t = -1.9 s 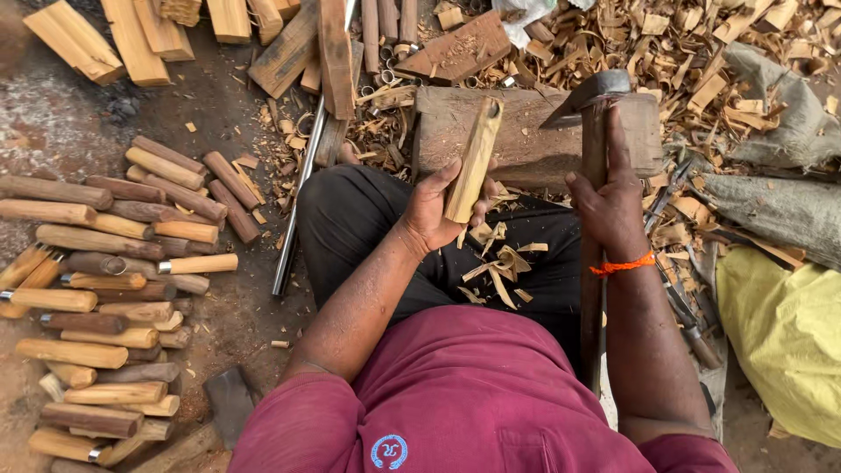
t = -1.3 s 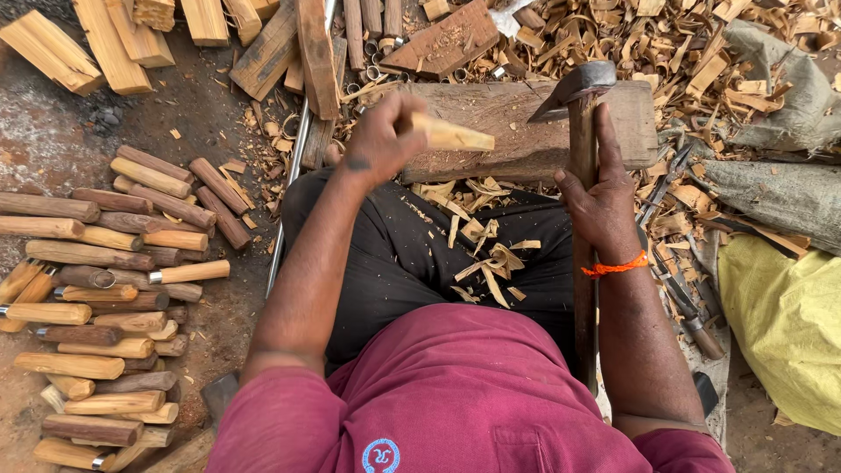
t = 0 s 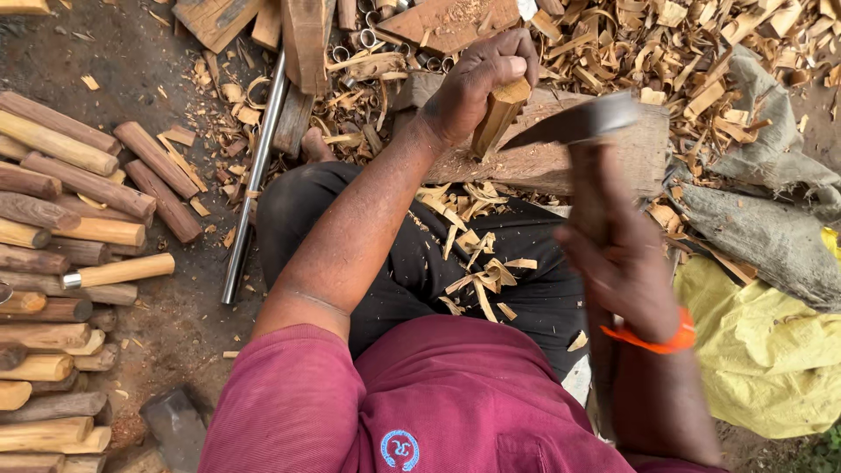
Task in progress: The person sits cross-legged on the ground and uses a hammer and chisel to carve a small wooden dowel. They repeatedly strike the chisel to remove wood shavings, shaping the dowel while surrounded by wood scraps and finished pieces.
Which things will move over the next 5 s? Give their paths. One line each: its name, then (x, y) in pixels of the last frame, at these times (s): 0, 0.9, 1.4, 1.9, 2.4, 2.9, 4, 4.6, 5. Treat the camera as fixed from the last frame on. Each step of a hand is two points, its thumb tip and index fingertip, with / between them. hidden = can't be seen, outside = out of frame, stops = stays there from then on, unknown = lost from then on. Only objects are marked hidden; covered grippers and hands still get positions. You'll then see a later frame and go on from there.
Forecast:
steel-headed adze with wooden handle: (591, 191) (571, 180) (560, 184) (544, 188) (532, 195) (527, 201) (735, 207) (622, 200) (728, 213)
left hand: (519, 65)/(530, 78) (522, 66)/(528, 81) (511, 62)/(520, 77) (505, 57)/(512, 68) (503, 54)/(511, 72) (504, 51)/(502, 64) (507, 57)/(514, 75) (505, 53)/(514, 73) (504, 56)/(510, 68)
right hand: (566, 236)/(607, 148) (557, 225)/(613, 130) (540, 234)/(563, 144) (539, 224)/(575, 138) (534, 227)/(557, 137) (524, 236)/(538, 158) (647, 234)/(780, 166) (608, 234)/(673, 148) (629, 230)/(765, 141)

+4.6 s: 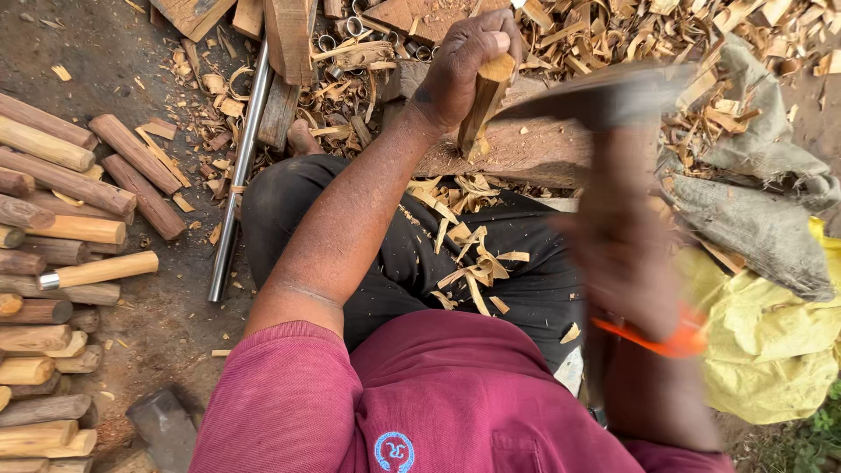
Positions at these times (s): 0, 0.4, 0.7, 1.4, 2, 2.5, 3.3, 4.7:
steel-headed adze with wooden handle: (618, 191) (725, 204) (570, 184) (534, 187) (613, 164) (602, 165) (792, 221) (655, 201)
left hand: (500, 38)/(508, 59) (498, 41)/(505, 53) (500, 39)/(510, 59) (476, 2)/(502, 34) (510, 52)/(518, 68) (517, 52)/(520, 67) (518, 56)/(523, 72) (507, 36)/(511, 49)
right hand: (604, 225)/(671, 136) (624, 221)/(765, 130) (555, 235)/(592, 150) (523, 222)/(547, 142) (585, 210)/(662, 96) (581, 207)/(648, 100) (678, 246)/(819, 167) (594, 237)/(680, 146)

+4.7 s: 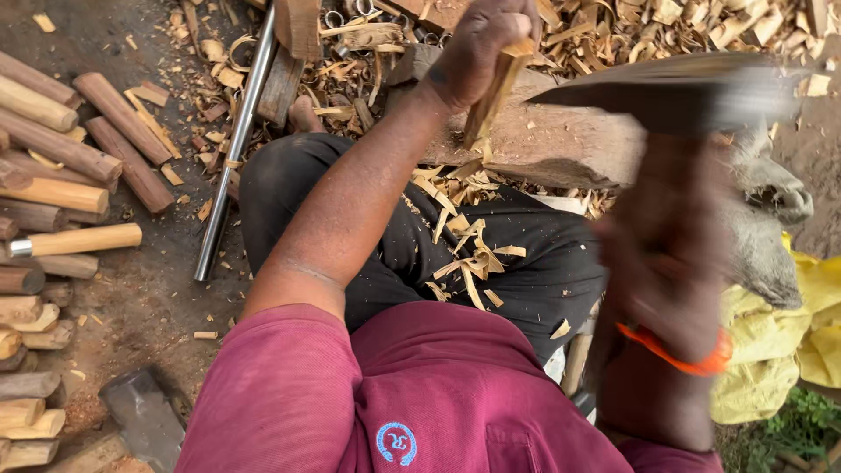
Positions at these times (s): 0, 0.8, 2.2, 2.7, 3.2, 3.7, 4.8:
steel-headed adze with wooden handle: (661, 197) (532, 184) (536, 186) (554, 197) (747, 213) (800, 242) (679, 202)
left hand: (521, 26)/(522, 40) (509, 20)/(522, 36) (523, 32)/(525, 39) (508, 9)/(518, 53) (519, 47)/(525, 64) (524, 48)/(529, 65) (528, 38)/(532, 54)
right hand: (597, 231)/(691, 143) (516, 215)/(542, 128) (522, 221)/(552, 132) (530, 228)/(582, 162) (636, 223)/(822, 112) (689, 242)/(826, 182) (611, 214)/(680, 166)

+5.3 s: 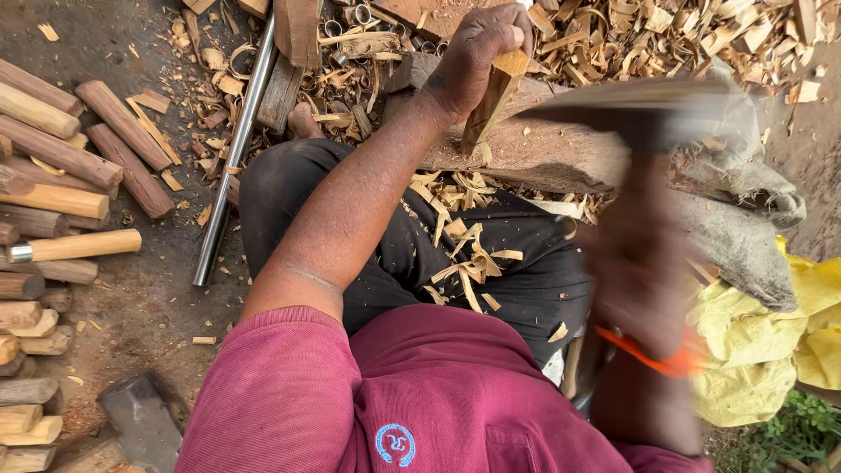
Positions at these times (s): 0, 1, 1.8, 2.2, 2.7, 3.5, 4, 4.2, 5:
light faceted wooden dowel: (494, 99) (476, 83) (502, 79) (490, 79) (482, 78) (494, 89) (492, 93) (490, 92) (497, 94)
steel-headed adze with wooden handle: (636, 204) (553, 201) (551, 198) (549, 199) (549, 200) (546, 187) (722, 215) (625, 169) (786, 218)
left hand: (511, 40)/(516, 54) outside/(503, 32) (501, 14)/(536, 29) (519, 34)/(514, 4) (503, 18)/(511, 23) (516, 30)/(522, 45) (515, 37)/(517, 69) stops
right hand: (578, 223)/(645, 141) (531, 221)/(580, 158) (527, 223)/(576, 162) (523, 224)/(573, 159) (521, 224)/(574, 159) (528, 224)/(566, 153) (630, 236)/(806, 143) (583, 210)/(678, 99) (677, 251)/(814, 181)

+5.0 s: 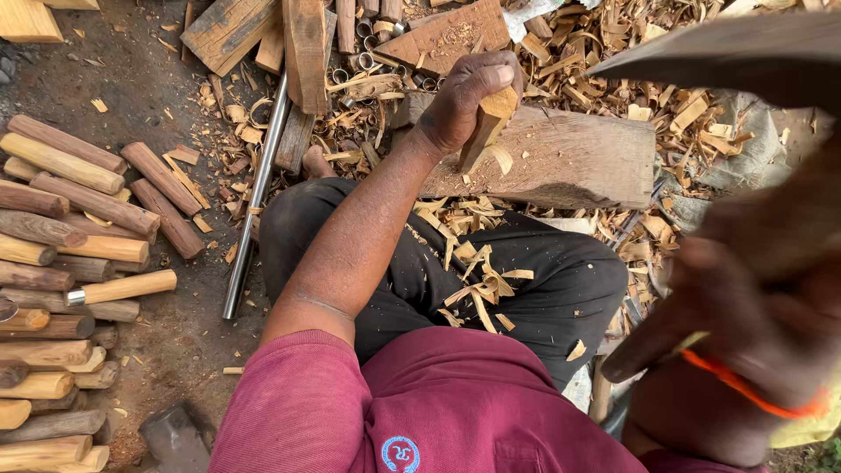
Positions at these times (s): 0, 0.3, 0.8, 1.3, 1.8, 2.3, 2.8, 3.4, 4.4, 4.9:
steel-headed adze with wooden handle: (769, 230) (587, 190) (595, 188) (562, 192) (545, 198) (559, 198) (563, 203) (612, 213) (630, 205) (658, 218)
left hand: (502, 77)/(507, 103) (500, 70)/(504, 92) (496, 64)/(504, 88) (492, 59)/(499, 83) (493, 61)/(504, 81) (495, 61)/(509, 82) (496, 56)/(511, 60) (525, 75)/(521, 60) (499, 67)/(512, 88) (506, 87)/(516, 101)
right hand: (667, 267)/(790, 193) (559, 236)/(600, 157) (569, 236)/(609, 144) (544, 244)/(578, 163) (527, 242)/(556, 150) (541, 240)/(571, 157) (551, 255)/(566, 170) (575, 260)/(617, 182) (594, 251)/(659, 162) (600, 244)/(711, 123)

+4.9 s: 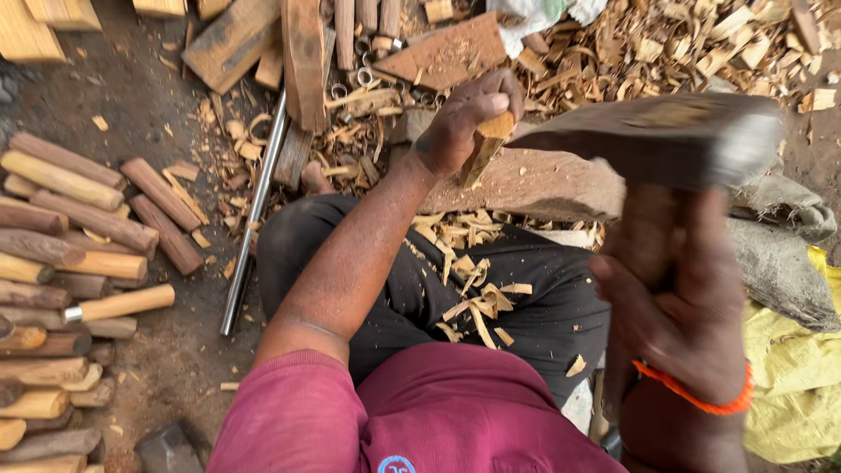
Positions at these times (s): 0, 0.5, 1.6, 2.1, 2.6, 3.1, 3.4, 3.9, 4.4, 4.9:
light faceted wooden dowel: (484, 147) (487, 146) (486, 141) (485, 137) (484, 135) (488, 134) (494, 135) (493, 129) (488, 125) (478, 136)
steel-headed adze with wooden handle: (648, 239) (655, 234) (561, 213) (594, 195) (575, 196) (576, 200) (553, 213) (538, 212) (523, 219) (616, 209)
left hand: (499, 106)/(509, 119) (502, 104)/(512, 117) (505, 96)/(512, 109) (502, 91)/(511, 102) (494, 83)/(506, 98) (500, 81)/(512, 99) (505, 82)/(514, 95) (501, 72)/(513, 86) (492, 67)/(512, 86) (491, 88)/(504, 107)
right hand: (592, 265)/(698, 147) (594, 258)/(698, 142) (556, 248)/(573, 164) (574, 240)/(613, 140) (558, 239)/(608, 135) (559, 251)/(595, 163) (531, 253)/(548, 173) (526, 251)/(528, 175) (521, 248)/(533, 169) (573, 243)/(635, 143)

